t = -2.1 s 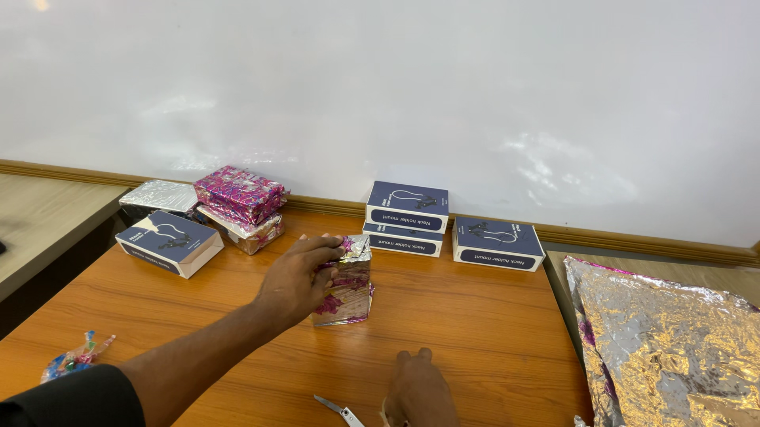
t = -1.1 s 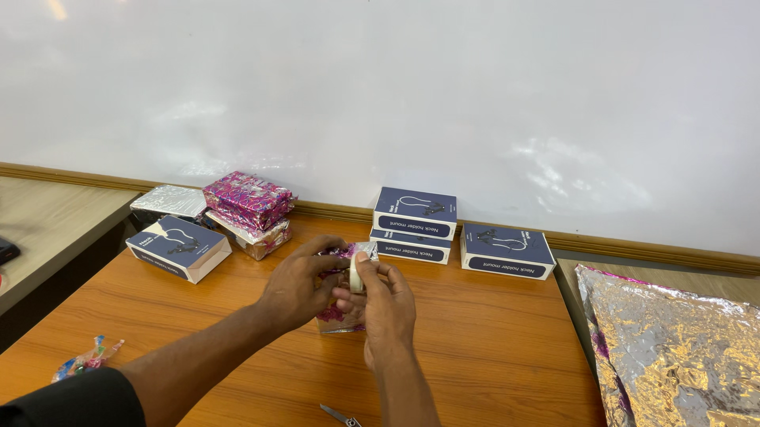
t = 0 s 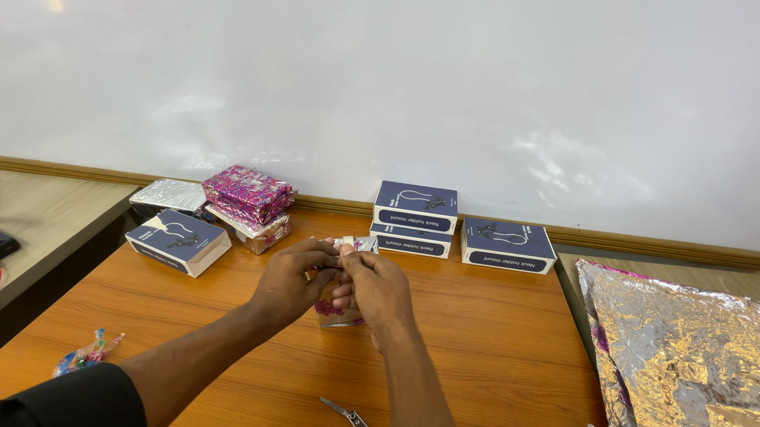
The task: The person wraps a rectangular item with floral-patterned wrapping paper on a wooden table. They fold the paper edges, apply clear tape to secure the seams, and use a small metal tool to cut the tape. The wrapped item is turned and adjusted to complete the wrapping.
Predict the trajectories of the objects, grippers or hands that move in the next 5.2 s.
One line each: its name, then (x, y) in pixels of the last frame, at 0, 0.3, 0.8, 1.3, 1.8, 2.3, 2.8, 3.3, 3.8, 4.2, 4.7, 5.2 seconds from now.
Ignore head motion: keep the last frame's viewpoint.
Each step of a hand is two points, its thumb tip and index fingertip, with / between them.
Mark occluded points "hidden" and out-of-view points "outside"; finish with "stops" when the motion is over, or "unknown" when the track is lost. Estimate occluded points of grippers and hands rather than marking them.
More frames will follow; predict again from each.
roll of clear tape: (347, 269) (347, 260) (342, 252) (345, 275) (345, 295) (347, 291) (351, 279) (351, 281) (347, 281) (343, 286) stops
small metal cutting tool: (348, 414) (348, 414) (348, 414) (348, 414) (348, 414) (348, 414) (327, 407) (340, 389) (379, 284) (361, 275) (382, 290) (385, 291)
left hand: (333, 272)/(336, 263) (334, 272)/(336, 263) (336, 277)/(336, 264) (340, 277)/(344, 256) (332, 269)/(350, 245) (348, 264)/(345, 258) (330, 268)/(349, 249) (343, 266)/(353, 251) (346, 269)/(347, 244) (342, 270)/(346, 249) (342, 275)/(344, 249) (344, 277)/(344, 247)
right hand: (349, 246)/(335, 268) (348, 232)/(336, 260) (344, 221)/(338, 254) (346, 246)/(340, 277) (344, 269)/(342, 298) (349, 272)/(346, 298) (333, 419)/(334, 404) (349, 405)/(356, 383) (377, 297)/(373, 290) (364, 273)/(352, 268) (358, 266)/(353, 272) (358, 264)/(353, 268)

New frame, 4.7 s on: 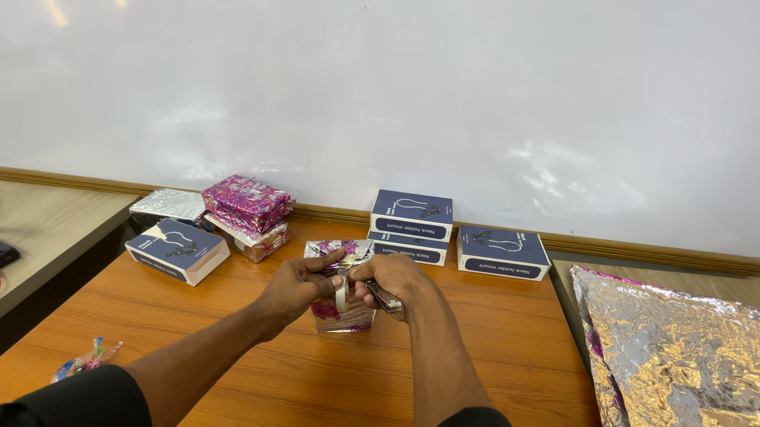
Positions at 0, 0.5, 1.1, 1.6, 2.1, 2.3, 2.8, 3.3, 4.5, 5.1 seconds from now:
roll of clear tape: (342, 294) (344, 294) (343, 295) (345, 295) (342, 296) (341, 294) (338, 296) (338, 300) (318, 356) (349, 401)
small metal cutting tool: (380, 294) (383, 296) (365, 281) (383, 311) (359, 263) (354, 260) (368, 258) (370, 289) hidden (360, 365)
right hand: (357, 271)/(352, 277) (357, 270)/(352, 274) (354, 266)/(354, 266) (366, 282)/(358, 281) (343, 269)/(357, 251) (342, 264)/(352, 259) (341, 267)/(350, 269) (350, 277)/(358, 272) (323, 332)/(328, 335) (356, 359)/(361, 362)

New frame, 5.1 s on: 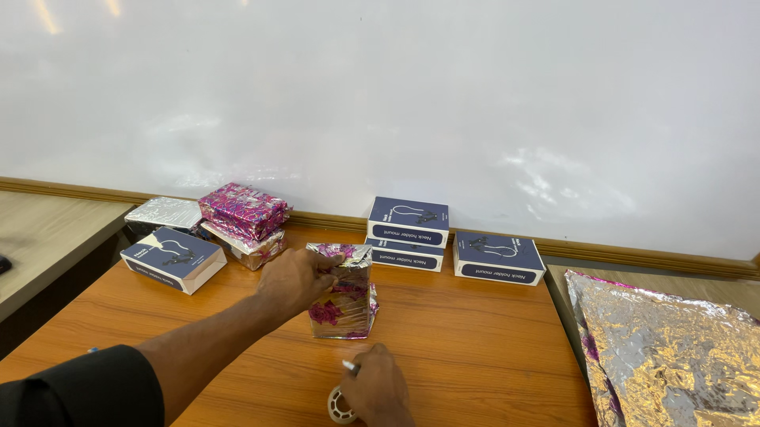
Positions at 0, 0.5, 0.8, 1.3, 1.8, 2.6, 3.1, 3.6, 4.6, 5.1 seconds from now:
box wrapped in floral foil paper: (341, 292) (336, 290) (336, 290) (337, 291) (337, 293) (327, 295) (323, 284) (336, 295) stops
small metal cutting tool: (353, 368) (362, 286) (363, 285) (365, 284) (387, 340) hidden hidden hidden hidden hidden
left hand: (336, 280)/(340, 261) (334, 278)/(336, 260) (330, 279)/(337, 259) (331, 283)/(338, 260) (340, 274)/(339, 268) (281, 265)/(279, 281) (312, 275)/(308, 257) (324, 299)/(315, 263) (333, 302)/(324, 259) (333, 304)/(326, 259)
right hand: (349, 363)/(354, 366) (342, 284)/(369, 275) (340, 277)/(365, 280) (342, 282)/(366, 280) (384, 356)/(393, 343) (373, 278)/(358, 298) (340, 290)/(357, 262) (342, 295)/(351, 249) (332, 299)/(331, 266) (326, 274)/(334, 251)

